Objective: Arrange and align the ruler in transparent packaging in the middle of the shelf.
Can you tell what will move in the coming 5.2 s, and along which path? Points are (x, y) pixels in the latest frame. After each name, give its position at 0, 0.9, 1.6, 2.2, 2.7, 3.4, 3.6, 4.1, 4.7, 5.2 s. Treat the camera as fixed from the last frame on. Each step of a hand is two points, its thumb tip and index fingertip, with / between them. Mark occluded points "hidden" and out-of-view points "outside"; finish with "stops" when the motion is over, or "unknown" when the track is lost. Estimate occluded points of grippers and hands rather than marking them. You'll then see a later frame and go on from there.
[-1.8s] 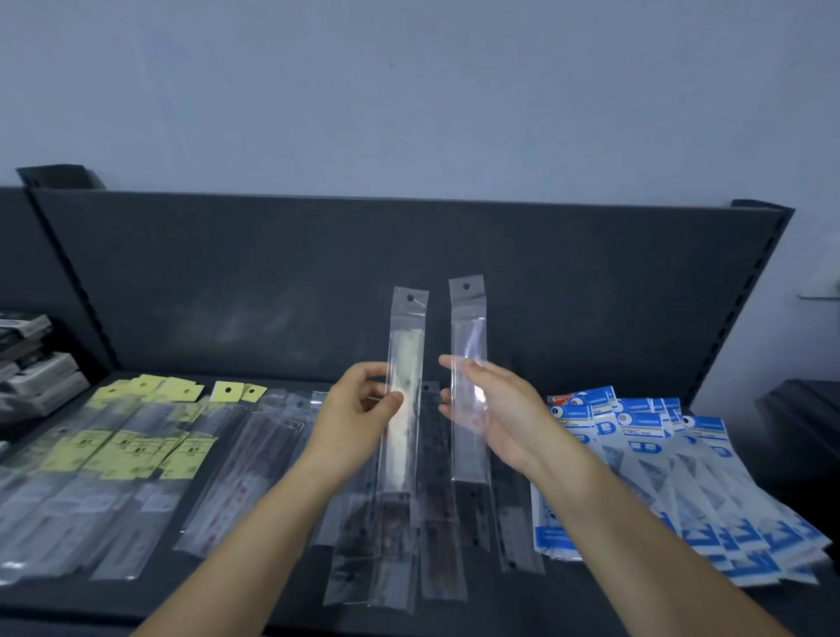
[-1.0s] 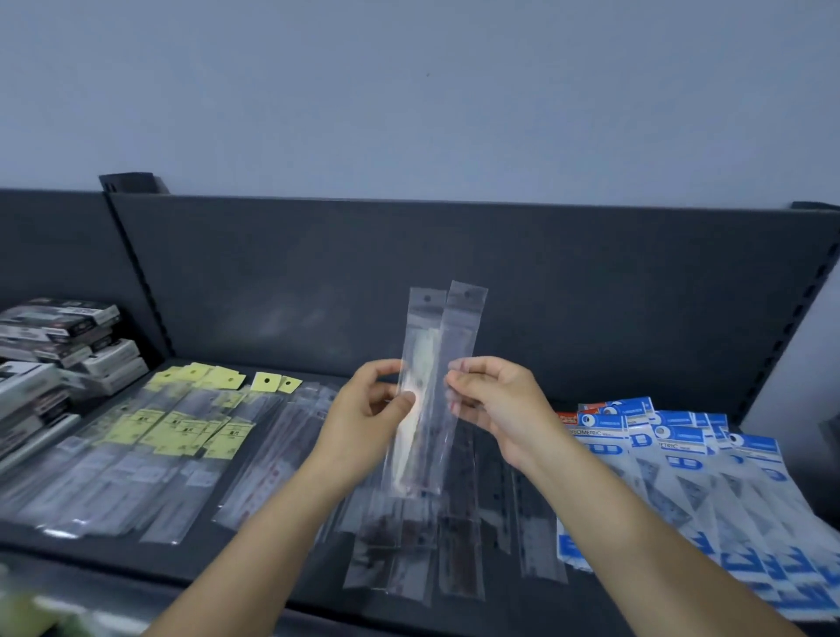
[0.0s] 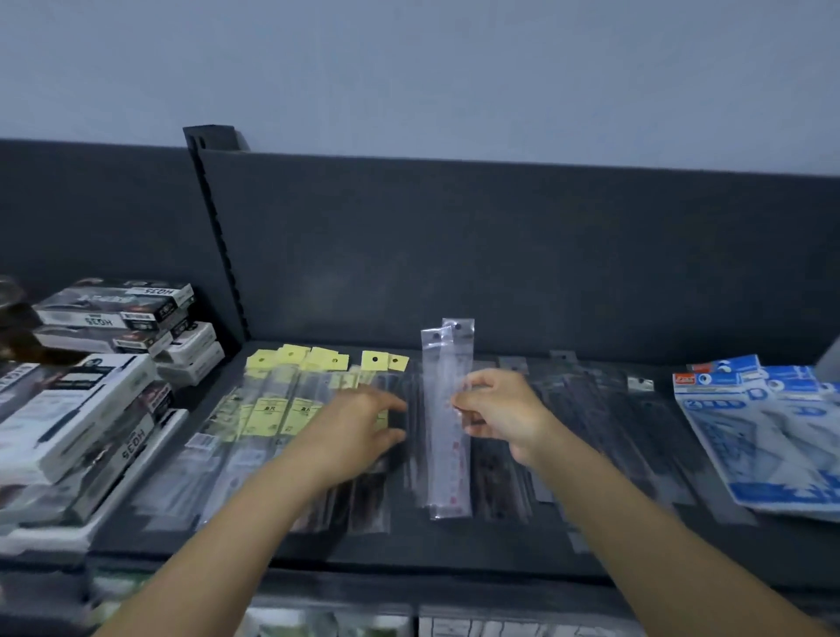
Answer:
clear packaged ruler with red pattern: (440, 420) (439, 447) hidden hidden hidden hidden hidden hidden hidden hidden
clear packaged ruler with red pattern: (455, 416) (450, 447) hidden hidden hidden hidden hidden hidden hidden hidden
bunch of clear packaged rulers with blue pattern: hidden (539, 438) (557, 400) (563, 420) (604, 417) (740, 412) (740, 424) (705, 438) (719, 447) (719, 447)
clear packaged ruler: hidden hidden hidden hidden hidden (620, 430) (620, 430) (617, 428) (614, 409) (703, 358)
left hand: (406, 426)/(408, 395) (444, 470)/(451, 420) (459, 436)/(465, 397) (499, 451)/(504, 412) (532, 447)/(532, 410) (674, 474)/(627, 414) (669, 475)/(622, 418) (652, 463)/(586, 422) (590, 433)/(597, 445) (664, 437)/(637, 428)
right hand: (454, 400)/(452, 392) (469, 458)/(503, 427) (551, 416)/(570, 397) (555, 432)/(575, 406) (594, 432)/(606, 407) (718, 425)/(716, 379) (711, 433)/(708, 379) (674, 432)/(677, 395) (662, 421)/(652, 402) (678, 380)/(669, 371)

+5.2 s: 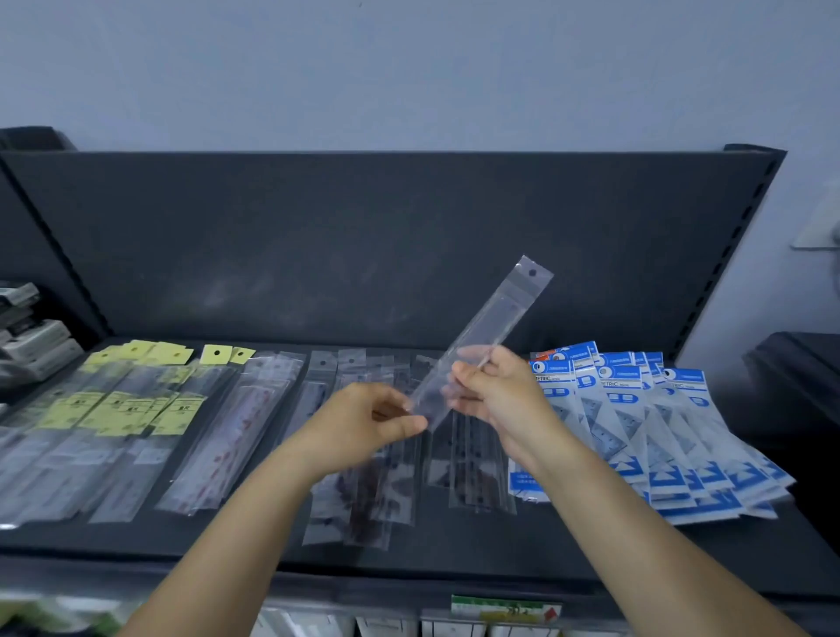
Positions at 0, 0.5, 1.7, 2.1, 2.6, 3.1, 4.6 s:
clear packaged ruler: (479, 344) (499, 372) (479, 404) (474, 424) stops
clear packaged ruler with red pattern: hidden hidden hidden hidden (418, 428) (409, 437) (406, 410)
left hand: (423, 425)/(413, 416) (425, 470)/(393, 428) (429, 422)/(412, 387) (385, 412)/(395, 387) (428, 421)/(442, 402) (380, 435)/(434, 410) (403, 397)/(395, 422)
right hand: (455, 367)/(455, 358) (487, 393)/(494, 367) (474, 420)/(480, 388) (467, 432)/(475, 388) (465, 430)/(470, 385) (464, 429)/(468, 386) (466, 429)/(479, 377)

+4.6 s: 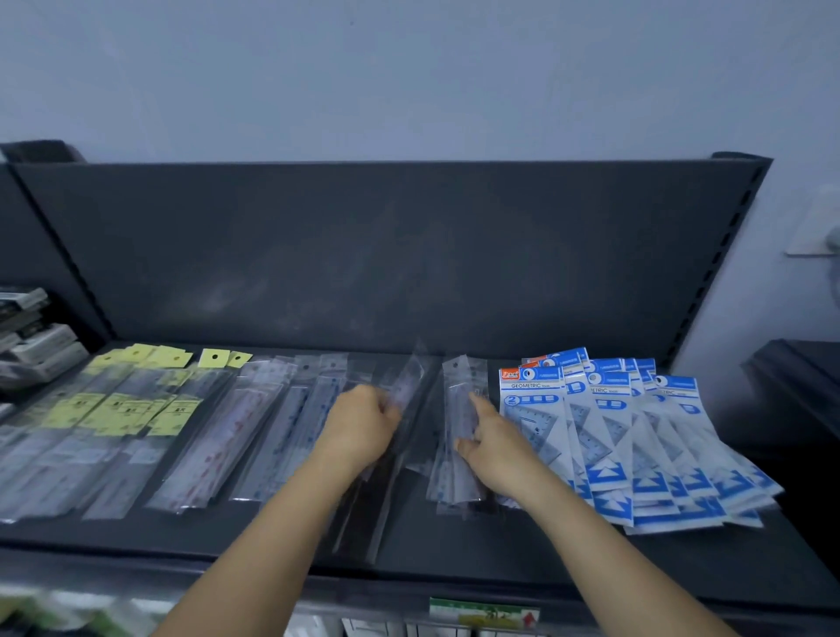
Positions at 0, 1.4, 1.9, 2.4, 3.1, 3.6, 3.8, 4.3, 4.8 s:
clear packaged ruler with red pattern: (394, 414) (248, 411) (232, 444) (227, 446) hidden hidden hidden hidden hidden
left hand: (391, 401)/(381, 425) (174, 424)/(200, 386) (196, 455)/(243, 419) (211, 446)/(248, 419) (241, 436)/(275, 405) (285, 462)/(320, 418) (291, 468)/(324, 424) (285, 472)/(318, 425) (282, 471)/(316, 425)
right hand: (453, 433)/(468, 382) (232, 423)/(262, 390) (225, 444)/(241, 424) (246, 454)/(318, 409) (292, 449)/(330, 434) (333, 451)/(340, 438) (358, 443)/(363, 429) (334, 433)/(373, 411) (339, 441)/(367, 421)

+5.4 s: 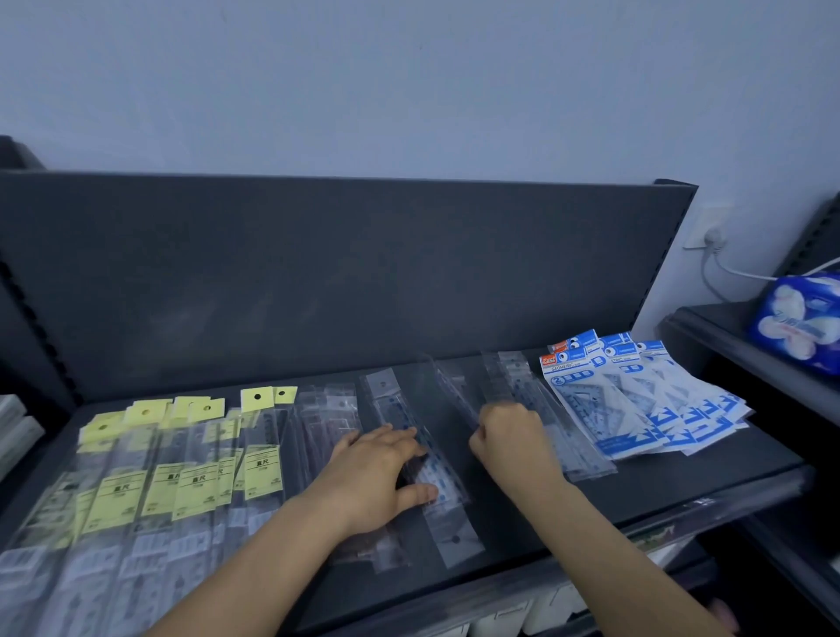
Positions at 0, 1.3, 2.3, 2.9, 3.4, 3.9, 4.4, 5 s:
clear packaged ruler with red pattern: (470, 410) (474, 385) (415, 417) (546, 392) (574, 390) (581, 391) (570, 383) (576, 354)
clear packaged ruler with red pattern: hidden hidden hidden (520, 442) (520, 442) (510, 432) (504, 410) (517, 381)
left hand: (438, 487)/(430, 438) (442, 483)/(437, 431) (414, 401)/(421, 418) (485, 447)/(469, 417) (550, 452)/(494, 418) (504, 446)/(501, 447) (495, 430)/(489, 435) (514, 385)/(514, 367)
right hand: (489, 429)/(498, 442) (504, 409)/(509, 409) (437, 460)/(439, 436) (555, 415)/(554, 396) (592, 410)/(583, 388) (600, 410)/(589, 386) (587, 401)/(578, 381) (588, 377)/(593, 363)

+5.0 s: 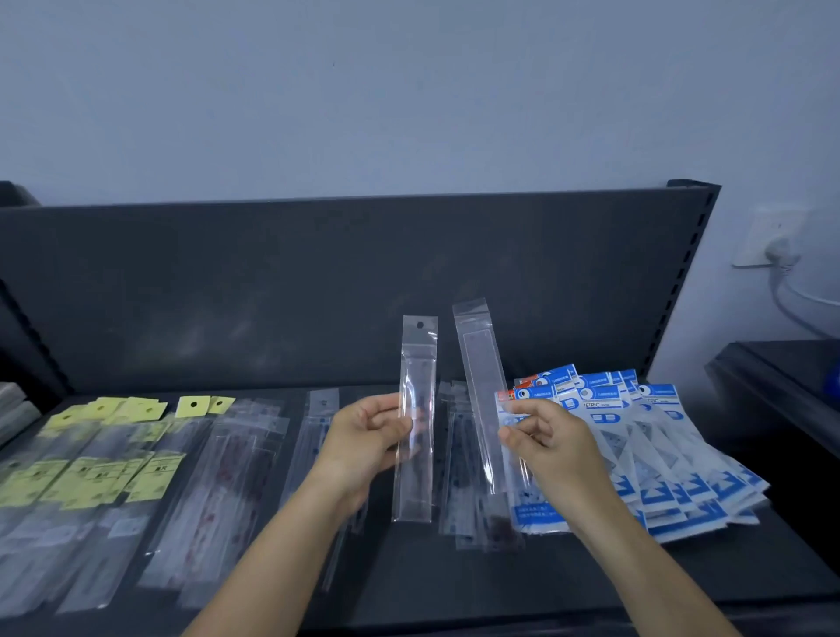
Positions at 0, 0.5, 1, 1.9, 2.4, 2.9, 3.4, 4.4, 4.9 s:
clear packaged ruler with red pattern: (487, 395) (458, 409) (359, 452) (233, 479) (235, 489) (235, 489) (235, 489) hidden hidden
clear packaged ruler with red pattern: (416, 419) (430, 421) (354, 457) (227, 482) (230, 492) (230, 492) (230, 492) hidden hidden
clear packaged ruler with blue pattern: hidden hidden hidden hidden hidden (277, 471) (277, 471) (325, 456) (339, 460)
left hand: (410, 423)/(416, 402) (422, 414)/(421, 399) (354, 479)/(349, 440) (206, 486)/(238, 442) (222, 504)/(248, 448) (220, 504)/(248, 451) (233, 514)/(260, 455) (273, 506)/(298, 469) (305, 476)/(331, 438)
right hand: (496, 425)/(499, 409) (461, 444)/(469, 431) (359, 505)/(360, 485) (234, 484)/(262, 447) (264, 487)/(286, 444) (286, 481)/(315, 446) (274, 492)/(274, 459) (307, 490)/(357, 435) (350, 488)/(387, 460)

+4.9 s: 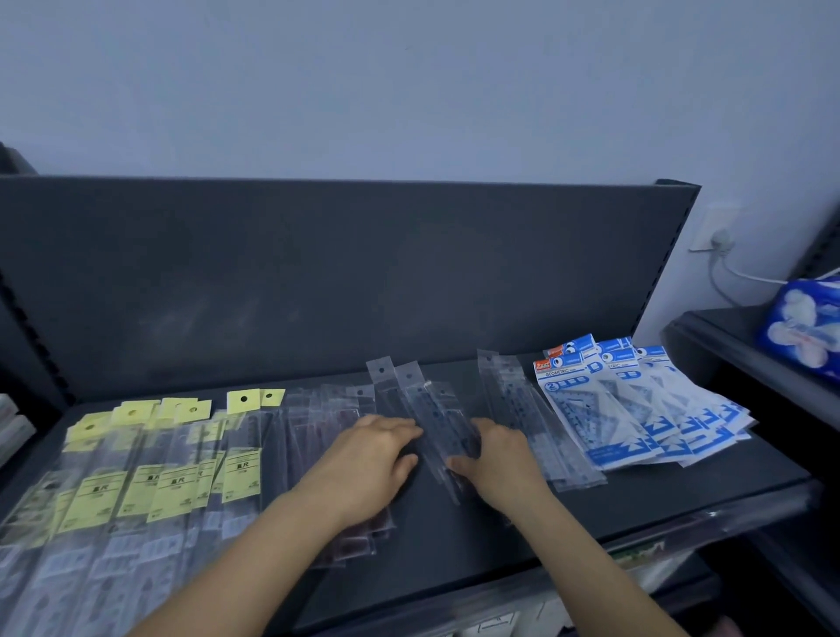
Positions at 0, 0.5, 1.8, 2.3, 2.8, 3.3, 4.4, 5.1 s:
clear packaged ruler with blue pattern: (440, 431) (441, 435) (422, 413) (534, 409) (547, 414) (558, 415) hidden hidden
clear packaged ruler with blue pattern: hidden hidden hidden (465, 485) (430, 466) (510, 391) (521, 450) (524, 452)
clear packaged ruler: hidden hidden hidden hidden hidden hidden (428, 416) (461, 425)
left hand: (418, 449)/(426, 412) (430, 476)/(444, 440) (396, 370)/(415, 375) (478, 455)/(426, 429) (445, 455)/(421, 449) (521, 389)/(488, 365) (443, 443)/(409, 429) (475, 423)/(462, 422)
right hand: (445, 457)/(465, 429) (470, 455)/(468, 446) (455, 462)/(446, 435) (537, 423)/(542, 403) (547, 411)/(537, 380) (539, 386)/(525, 388) (512, 432)/(500, 401) (516, 476)/(507, 447)

